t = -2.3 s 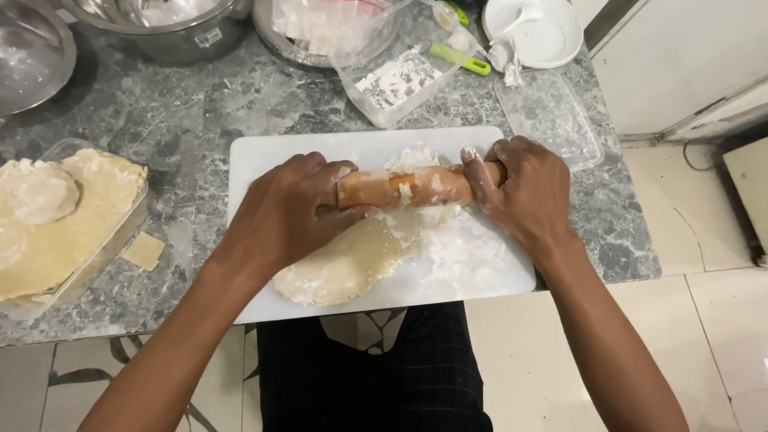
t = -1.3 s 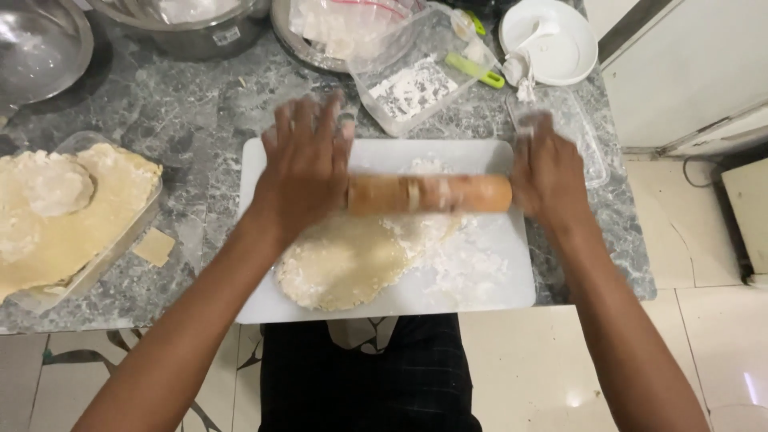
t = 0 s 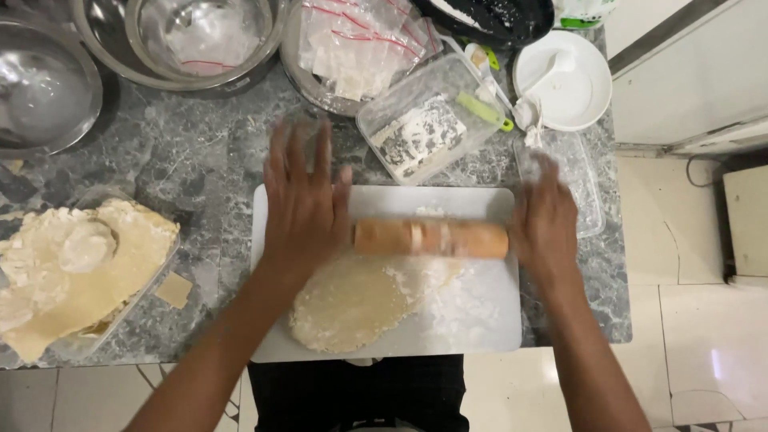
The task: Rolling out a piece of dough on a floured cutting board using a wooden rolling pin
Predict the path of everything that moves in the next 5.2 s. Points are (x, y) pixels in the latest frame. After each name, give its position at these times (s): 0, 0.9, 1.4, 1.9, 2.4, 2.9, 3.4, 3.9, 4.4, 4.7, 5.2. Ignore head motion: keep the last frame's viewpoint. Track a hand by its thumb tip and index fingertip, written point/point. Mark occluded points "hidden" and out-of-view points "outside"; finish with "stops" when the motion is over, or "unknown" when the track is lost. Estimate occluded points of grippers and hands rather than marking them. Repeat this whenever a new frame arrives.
wooden rolling pin: (430, 239) (431, 239) (432, 218) (432, 211) (432, 211) (432, 231) (432, 266) (433, 261) (431, 265) (425, 258) (422, 254)
left hand: (345, 171)/(326, 122) (349, 178)/(331, 124) (344, 152)/(310, 100) (346, 145)/(314, 97) (343, 138)/(308, 89) (346, 173)/(320, 120) (342, 229)/(333, 176) (330, 225)/(333, 177) (336, 227)/(327, 162) (345, 195)/(334, 157) (339, 179)/(327, 150)
right hand: (522, 193)/(532, 157) (523, 188)/(534, 153) (532, 157)/(534, 127) (525, 143)/(541, 116) (533, 141)/(536, 121) (533, 186)/(537, 145) (531, 226)/(547, 197) (531, 223)/(548, 191) (524, 236)/(529, 215) (529, 226)/(534, 214) (516, 202)/(527, 175)

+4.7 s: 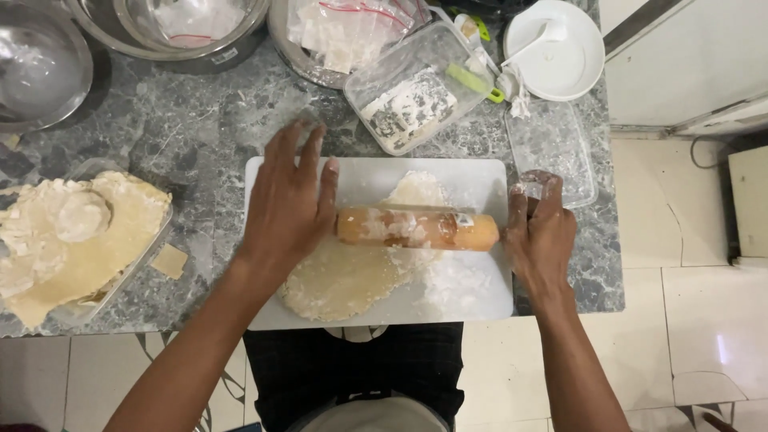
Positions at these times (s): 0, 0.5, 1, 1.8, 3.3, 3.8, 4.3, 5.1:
wooden rolling pin: (416, 228) (414, 223) (414, 222) (412, 243) (409, 223) (407, 201) (407, 201) (407, 189)
left hand: (335, 163)/(325, 127) (330, 147)/(317, 119) (332, 144)/(298, 95) (343, 190)/(321, 137) (345, 210)/(323, 150) (332, 148)/(303, 93) (323, 146)/(301, 95) (324, 132)/(297, 82)
right hand: (521, 196)/(526, 185) (507, 171)/(518, 143) (512, 172)/(539, 129) (504, 217)/(522, 171) (527, 188)/(524, 172) (508, 163)/(511, 123) (508, 168)/(523, 129) (505, 148)/(511, 107)

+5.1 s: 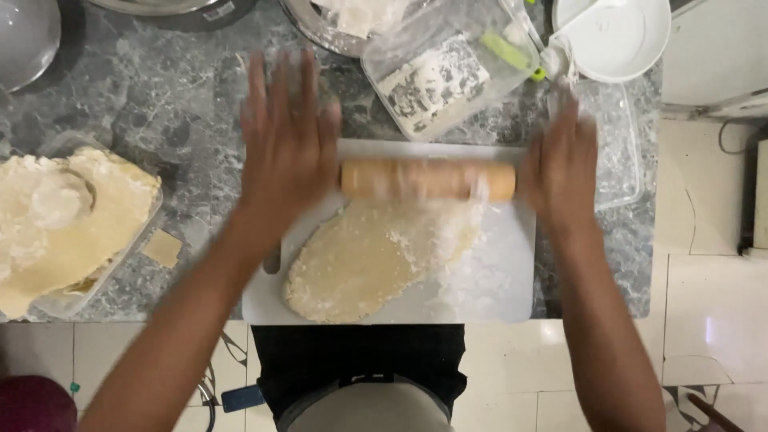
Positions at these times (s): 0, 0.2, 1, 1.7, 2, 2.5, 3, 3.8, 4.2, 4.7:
wooden rolling pin: (427, 180) (427, 174) (429, 155) (425, 175) (423, 208) (428, 161) (425, 184) (422, 192) stops
clear plastic flour container: (448, 65) (448, 65) (465, 58) stops
left hand: (336, 111)/(306, 50) (335, 91)/(293, 26) (328, 65)/(309, 20) (331, 113)/(314, 56) (328, 166)/(308, 119) (330, 94)/(310, 40) (334, 129)/(314, 66) (345, 146)/(332, 105) (344, 144)/(331, 106) (348, 140)/(332, 114)
right hand: (540, 136)/(554, 88) (543, 122)/(556, 65) (547, 96)/(553, 46) (544, 126)/(563, 90) (539, 185)/(563, 138) (549, 111)/(575, 54) (530, 148)/(546, 118) (501, 185)/(532, 128) (494, 214)/(502, 166) (462, 239)/(480, 164)

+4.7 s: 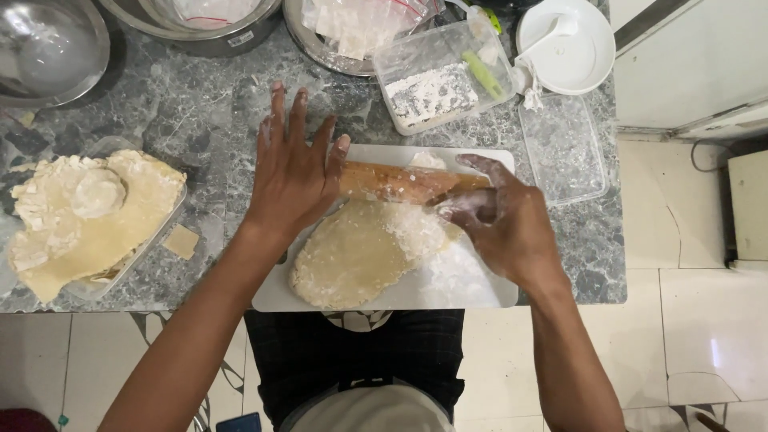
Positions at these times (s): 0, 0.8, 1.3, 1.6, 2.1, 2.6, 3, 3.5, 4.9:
wooden rolling pin: (410, 186) (414, 178) (416, 186) (415, 164) (414, 187) (415, 213) (416, 224) (431, 199) (519, 197)
flattened oval piece of dough: (373, 241) (373, 241) (373, 241) (373, 241) (373, 241) (373, 241) (373, 241) (373, 241) (406, 225)
left hand: (346, 141)/(332, 124) (349, 89)/(336, 61) (337, 109)/(328, 69) (332, 58)/(317, 23) (342, 112)/(319, 67) (338, 167)/(329, 118) (353, 186)/(339, 138) (331, 260)/(292, 217) (399, 214)/(345, 228)
right hand: (447, 223)/(458, 158) (520, 132)/(524, 100) (523, 135)/(541, 100) (526, 99)/(561, 64) (522, 148)/(521, 142) (510, 189)/(535, 144) (512, 213)/(531, 164) (536, 202)/(528, 248) (615, 240)/(600, 287)

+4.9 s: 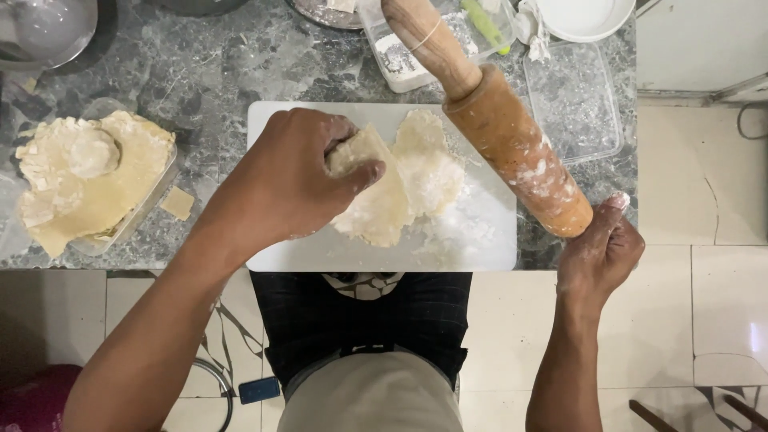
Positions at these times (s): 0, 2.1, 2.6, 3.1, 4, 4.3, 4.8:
wooden rolling pin: (518, 154) (527, 194) (499, 176) (492, 188) stops
flattened oval piece of dough: (390, 180) hidden hidden (267, 84) (342, 136) (328, 132) (344, 208)
right hand: (621, 197)/(602, 249) (615, 236)/(611, 284) (591, 206)/(588, 242) (550, 221)/(600, 201) (403, 225)/(402, 175) (407, 212)/(411, 197) (416, 249)/(406, 242)

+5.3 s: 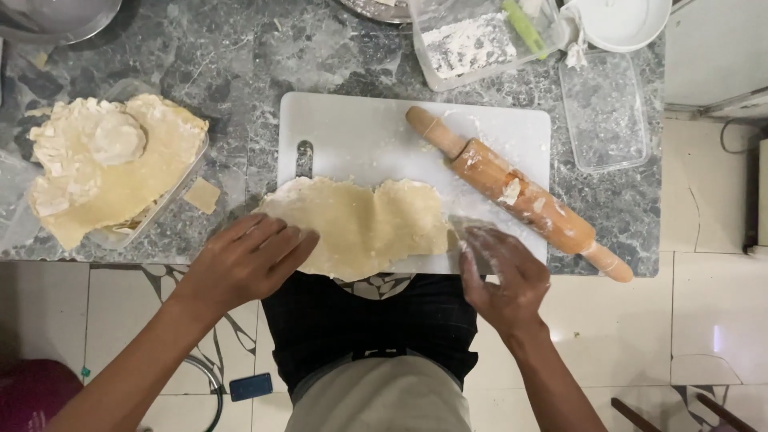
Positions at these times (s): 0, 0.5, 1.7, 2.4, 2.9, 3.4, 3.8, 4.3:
wooden rolling pin: (523, 197) (523, 197) (523, 197) (536, 167) (500, 155) (284, 45) outside (227, 16)
flattened oval piece of dough: (359, 224) (356, 224) (359, 224) (383, 209) stops
left hand: (311, 239)/(305, 238) (258, 245)/(298, 153) (260, 252)/(301, 166) (344, 209)/(329, 145) (355, 186)/(320, 126) (287, 37)/(290, 27) outside (207, 4)/(234, 10)
right hand: (462, 246)/(465, 239) (496, 194)/(502, 197) (433, 199)/(447, 190) (534, 195)/(571, 180) (494, 185)/(523, 139) (380, 106)/(424, 32) (509, 84)/(508, 66) (523, 147)/(515, 125)

